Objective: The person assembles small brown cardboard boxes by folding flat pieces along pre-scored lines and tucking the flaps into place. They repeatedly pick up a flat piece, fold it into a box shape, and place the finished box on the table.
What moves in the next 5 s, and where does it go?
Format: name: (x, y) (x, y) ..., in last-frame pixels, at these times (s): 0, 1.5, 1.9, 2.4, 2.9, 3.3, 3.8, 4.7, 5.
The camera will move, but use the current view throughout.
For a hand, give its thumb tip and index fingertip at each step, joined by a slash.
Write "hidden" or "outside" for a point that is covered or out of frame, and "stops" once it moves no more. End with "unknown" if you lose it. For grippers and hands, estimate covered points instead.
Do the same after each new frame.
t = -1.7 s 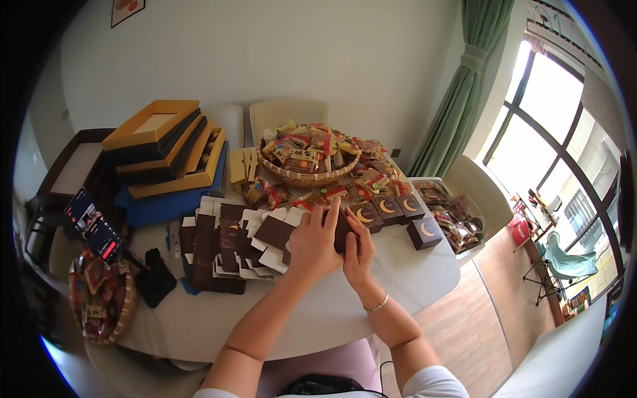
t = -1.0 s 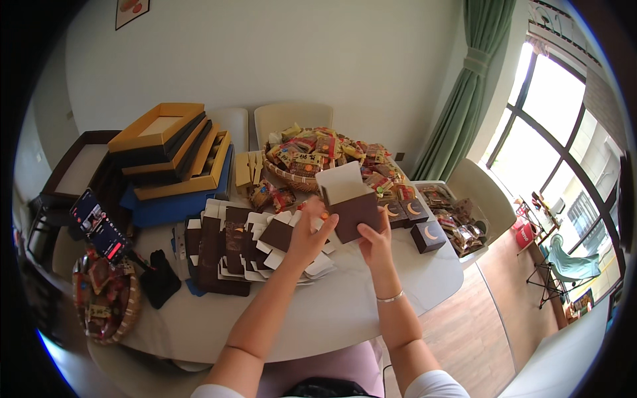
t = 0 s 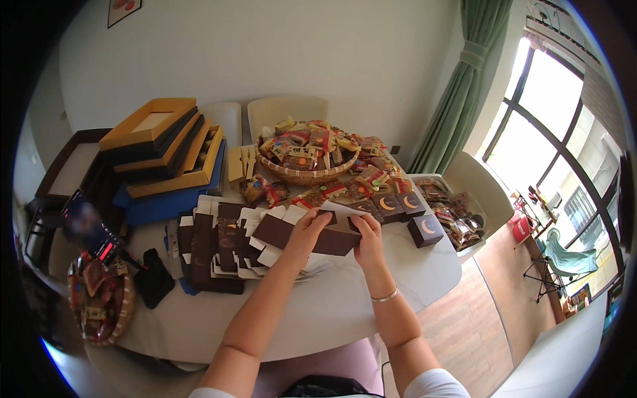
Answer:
small brown cardboard box: (336, 234) (338, 221) (340, 218) (358, 217) (382, 210) (344, 258) (342, 276) (343, 221) (327, 237)
left hand: (329, 213)/(330, 210) (348, 236)/(331, 196) (319, 232)/(293, 178) (67, 194)/(55, 169) (63, 202)/(65, 195) (51, 222)/(58, 207) (59, 221)/(61, 207) (335, 221)/(318, 199) (310, 222)/(325, 214)
right hand: (356, 216)/(349, 212) (345, 220)/(347, 207) (358, 214)/(358, 202) (378, 206)/(371, 197) (402, 203)/(393, 194) (354, 228)/(338, 230) (340, 249)/(327, 256) (357, 211)/(362, 194) (324, 264)/(335, 200)

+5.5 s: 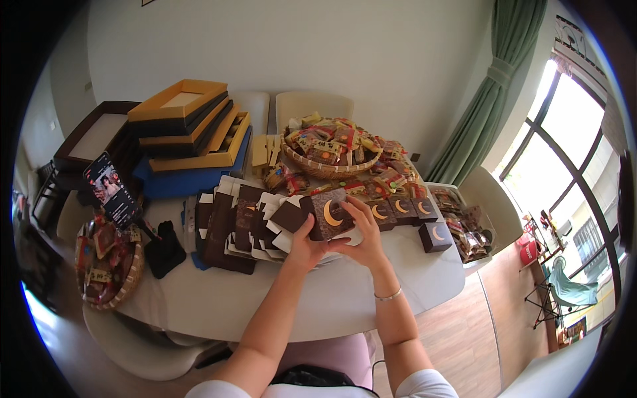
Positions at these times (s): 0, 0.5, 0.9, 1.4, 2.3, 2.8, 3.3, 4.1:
small brown cardboard box: (327, 214) (412, 211) (408, 235) stops
small brown cardboard box: (291, 219) (291, 219) (291, 219) (291, 219) (301, 225) (335, 219) (345, 220) (351, 240)
left hand: (308, 212)/(333, 205) (371, 248)/(371, 236) (376, 265)/(377, 253) (374, 265)/(376, 257) (285, 218)/(272, 205) (311, 209)/(313, 211) (337, 229)/(322, 195) (346, 231)/(341, 214)
right hand: (329, 247)/(343, 202) (404, 227)/(417, 205) (400, 248)/(422, 229) (401, 244)/(433, 225) (322, 227)/(331, 209) (361, 205)/(353, 196) (375, 207)/(356, 196) (365, 215)/(360, 210)

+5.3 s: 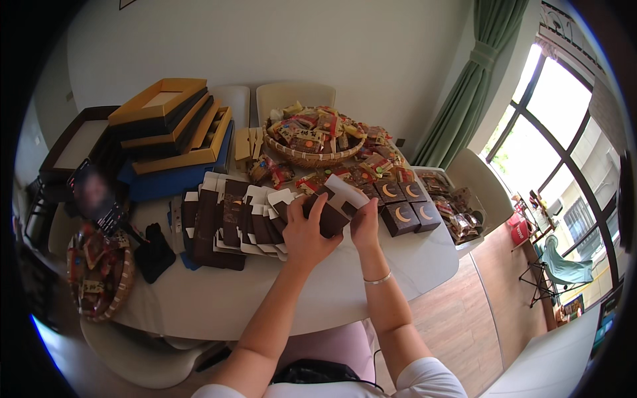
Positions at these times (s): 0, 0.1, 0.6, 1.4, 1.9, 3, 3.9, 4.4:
left hand: (336, 230)/(325, 193) (335, 229)/(323, 194) (330, 223)/(310, 186) (329, 221)/(318, 188) (329, 228)/(328, 204) (326, 211)/(319, 199) (317, 210)/(319, 206) (339, 221)/(313, 195)
right hand: (360, 196)/(346, 184) (360, 196)/(346, 185) (343, 199)/(344, 193) (325, 211)/(327, 196) (328, 217)/(333, 211) (338, 222)/(336, 192) (345, 212)/(334, 200) (347, 203)/(340, 202)

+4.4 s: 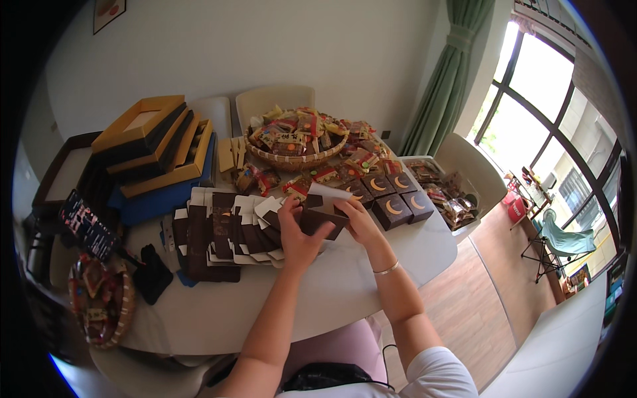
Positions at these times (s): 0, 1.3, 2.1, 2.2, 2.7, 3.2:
small brown cardboard box: (322, 217) (318, 216) (310, 217) (313, 213) (322, 218) (349, 222)
left hand: (328, 222)/(299, 198) (331, 230)/(306, 193) (306, 212)/(304, 197) (289, 208)/(306, 196) (320, 213)/(310, 208) (348, 241)/(331, 217)
right hand: (336, 203)/(328, 202) (327, 210)/(319, 192) (319, 238)/(326, 188) (319, 240)/(327, 185) (326, 242)/(323, 193) (360, 244)/(353, 208)

